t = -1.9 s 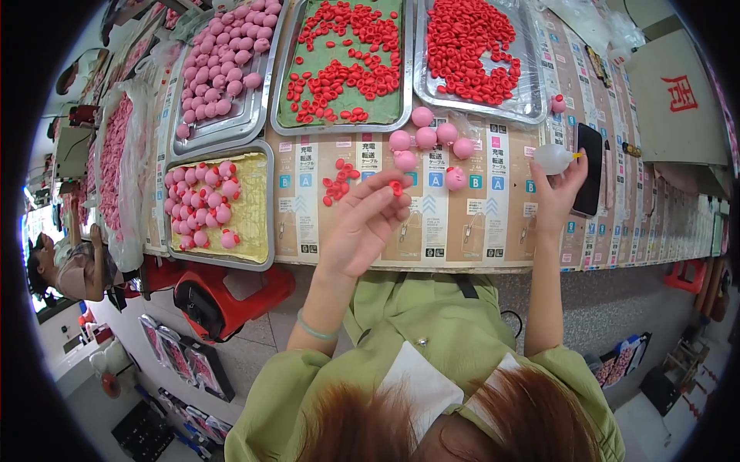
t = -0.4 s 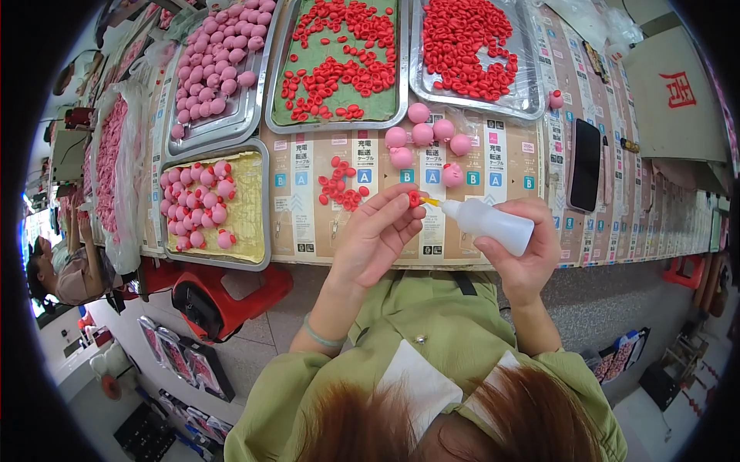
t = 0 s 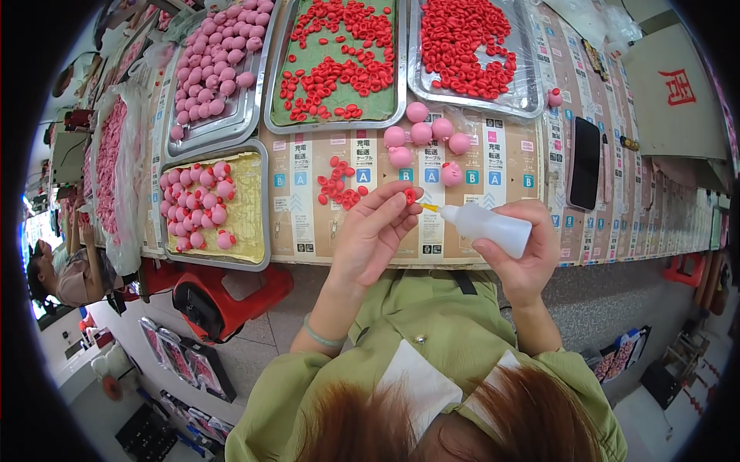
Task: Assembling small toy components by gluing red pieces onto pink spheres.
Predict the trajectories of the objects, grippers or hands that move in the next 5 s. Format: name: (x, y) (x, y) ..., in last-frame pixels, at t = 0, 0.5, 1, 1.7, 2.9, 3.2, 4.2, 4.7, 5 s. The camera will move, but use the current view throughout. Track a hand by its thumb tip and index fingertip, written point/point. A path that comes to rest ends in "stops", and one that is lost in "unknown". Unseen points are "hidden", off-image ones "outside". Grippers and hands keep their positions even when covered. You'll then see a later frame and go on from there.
white glue bottle with yellow nozzle: (489, 228) (534, 158) stops
pink toy sphere: (451, 173) (451, 173) (452, 173) (458, 201) (456, 210) (456, 217) (449, 223) (438, 213) (243, 174)
small red plastic piece: (410, 196) (397, 189) (409, 195) (427, 199) (440, 213) (443, 223) (457, 239) (447, 230) hidden
left hand: (394, 197)/(404, 182) (384, 197)/(392, 177) (399, 203)/(404, 182) (422, 209)/(424, 188) (431, 207)/(458, 199) (433, 212)/(469, 212) (457, 248)/(445, 205) (441, 232)/(418, 186) (258, 176)/(237, 166)
right hand: (476, 240)/(504, 213) (531, 164)/(552, 153) (450, 186)/(462, 161) (466, 209)/(456, 177) (458, 226)/(464, 187) (448, 235)/(455, 196) (445, 242)/(455, 198) (448, 237)/(464, 200) (508, 206)/(523, 178)

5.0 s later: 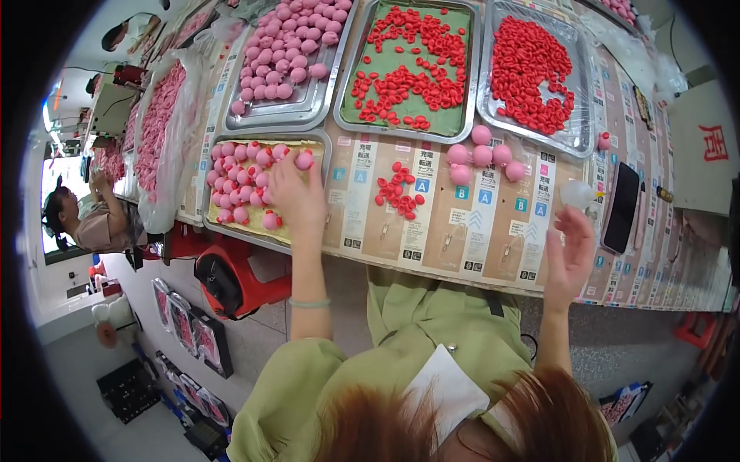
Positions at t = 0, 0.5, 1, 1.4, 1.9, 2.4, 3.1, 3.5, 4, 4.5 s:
white glue bottle with yellow nozzle: (577, 194) (577, 194) (584, 199) (552, 229) (550, 237) (546, 252) (541, 250) (594, 195) stops
pink toy sphere: (515, 171) (515, 171) (515, 171) (515, 171) (515, 171) (515, 171) (515, 171) (515, 171) (515, 171) (513, 215)
small red plastic piece: hidden hidden hidden (477, 199) (475, 209) (472, 214) (458, 206) (451, 202) (462, 205) (489, 215)
left hand: (318, 165)/(298, 150) (417, 117)/(420, 113) (415, 104)/(417, 98) (459, 201)/(468, 185) (459, 213)/(466, 195) (453, 213)/(463, 200) unknown
right hand: (551, 236)/(569, 212) (593, 200)/(620, 189) (569, 202)/(583, 185) (548, 235)/(541, 202) (533, 255)/(549, 222) (521, 270)/(554, 244) (515, 266)/(546, 242) (585, 204)/(602, 196) (523, 181)/(540, 162) (516, 231)/(522, 194)

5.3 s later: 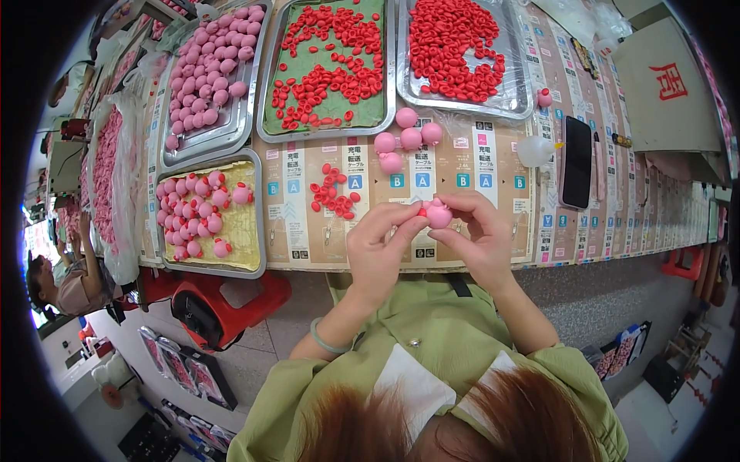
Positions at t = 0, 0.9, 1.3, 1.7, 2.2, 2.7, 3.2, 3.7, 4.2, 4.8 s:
white glue bottle with yellow nozzle: (535, 151) (535, 151) (535, 151) (535, 151) (536, 151) (530, 182) (491, 215) (476, 221) (476, 222) (534, 165)
pink toy sphere: (438, 214) (437, 214) (431, 220) (453, 187) (459, 172) stops
small red plastic piece: (423, 213) (437, 229) (440, 236) (453, 180) (457, 161) stops
small red plastic piece: hidden hidden hidden hidden (379, 185) (397, 194) (395, 192) (398, 197) (397, 198) (390, 195)
left hand: (416, 219)/(419, 207) (438, 228)/(438, 198) (449, 242)/(434, 199) (341, 185)/(338, 175) (364, 189)/(373, 173) (387, 198)/(391, 185) (382, 196)/(389, 182) (382, 197)/(394, 184) (381, 199)/(392, 185) (374, 198)/(387, 179)
right hand: (437, 232)/(442, 201) (440, 233)/(449, 202) (433, 238)/(444, 201) (452, 193)/(462, 176) (533, 158)/(567, 146) (532, 184)/(534, 159) (478, 235)/(501, 202) (462, 238)/(491, 205) (460, 240)/(491, 210) (527, 173)/(546, 157)

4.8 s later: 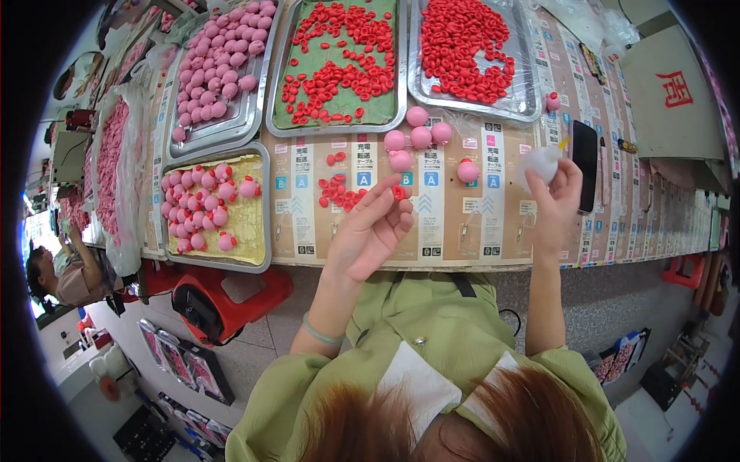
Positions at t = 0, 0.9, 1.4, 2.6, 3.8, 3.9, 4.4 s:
white glue bottle with yellow nozzle: (540, 166) (533, 155) stops
pink toy sphere: (467, 171) (472, 185) (448, 205) (453, 219) (247, 168) stops
small red plastic piece: (466, 161) (481, 175) (454, 193) (458, 205) hidden hidden hidden
small red plastic piece: (398, 193) (419, 198) (429, 203) (439, 225) hidden hidden hidden
left hand: (382, 195)/(395, 176) (407, 202)/(414, 186) (426, 212)/(427, 194) (427, 210)/(459, 211) (257, 167)/(238, 159) (258, 159)/(239, 151) (361, 109)/(354, 105)
right hand: (533, 175)/(552, 159) (483, 188)/(469, 164) (453, 223)/(455, 185) (448, 238)/(454, 200) (518, 204)/(533, 176) (546, 200)/(563, 178) (525, 156)/(535, 138)

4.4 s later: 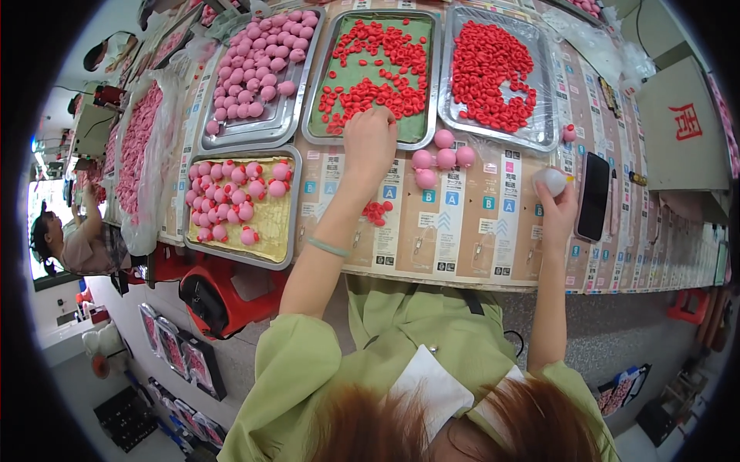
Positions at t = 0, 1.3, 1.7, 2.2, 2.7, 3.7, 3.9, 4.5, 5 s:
white glue bottle with yellow nozzle: (550, 182) (498, 243) (495, 247) (549, 218) (550, 191) stops
pink toy sphere: (465, 156) (465, 156) (465, 156) (465, 156) (465, 156) (465, 226) (464, 230) (465, 227) (463, 222)
small red plastic piece: hidden (431, 215) (431, 215) (421, 211) (398, 202) (447, 224) (448, 227) (452, 229) (449, 222)
left hand: (396, 127)/(389, 122) (416, 213)/(429, 203) (417, 213)/(431, 204) (410, 211)/(422, 200) (390, 208)/(397, 190) (446, 234)/(446, 218) (447, 235)/(447, 221) (447, 220)/(468, 220) (437, 210)/(469, 220)
right hand: (542, 185)/(553, 168) (481, 258)/(512, 233) (479, 261)/(508, 235) (539, 225)/(556, 210) (538, 198)/(558, 185) (462, 241)/(469, 215) (461, 243)/(469, 220) (460, 241)/(475, 215) (456, 238)/(469, 212)

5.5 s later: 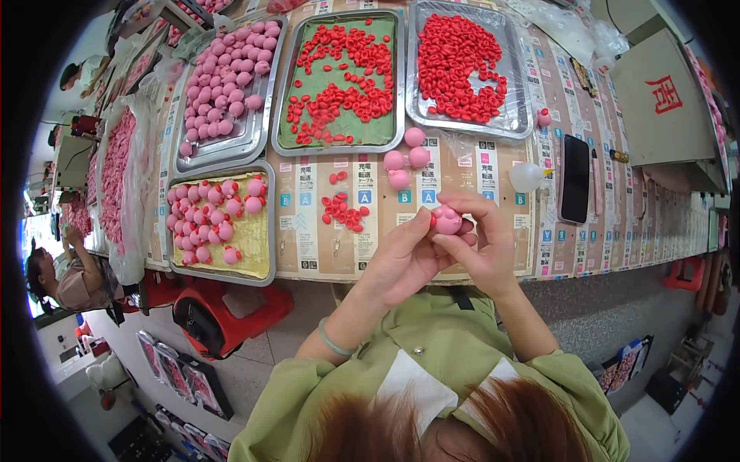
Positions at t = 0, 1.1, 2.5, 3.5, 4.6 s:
pink toy sphere: (446, 219) (439, 232) (447, 229) (456, 238) (439, 202)
small red plastic piece: (434, 221) (450, 246) (432, 230) hidden (429, 202)
left hand: (425, 212)/(454, 212) (454, 252)/(437, 207) (428, 240)/(426, 222) (431, 236)/(448, 222) (365, 209)/(363, 201)
right hand: (439, 236)/(450, 204) (440, 242)/(451, 218) (443, 244)/(449, 210) (452, 250)/(452, 224) (457, 204)/(466, 184)

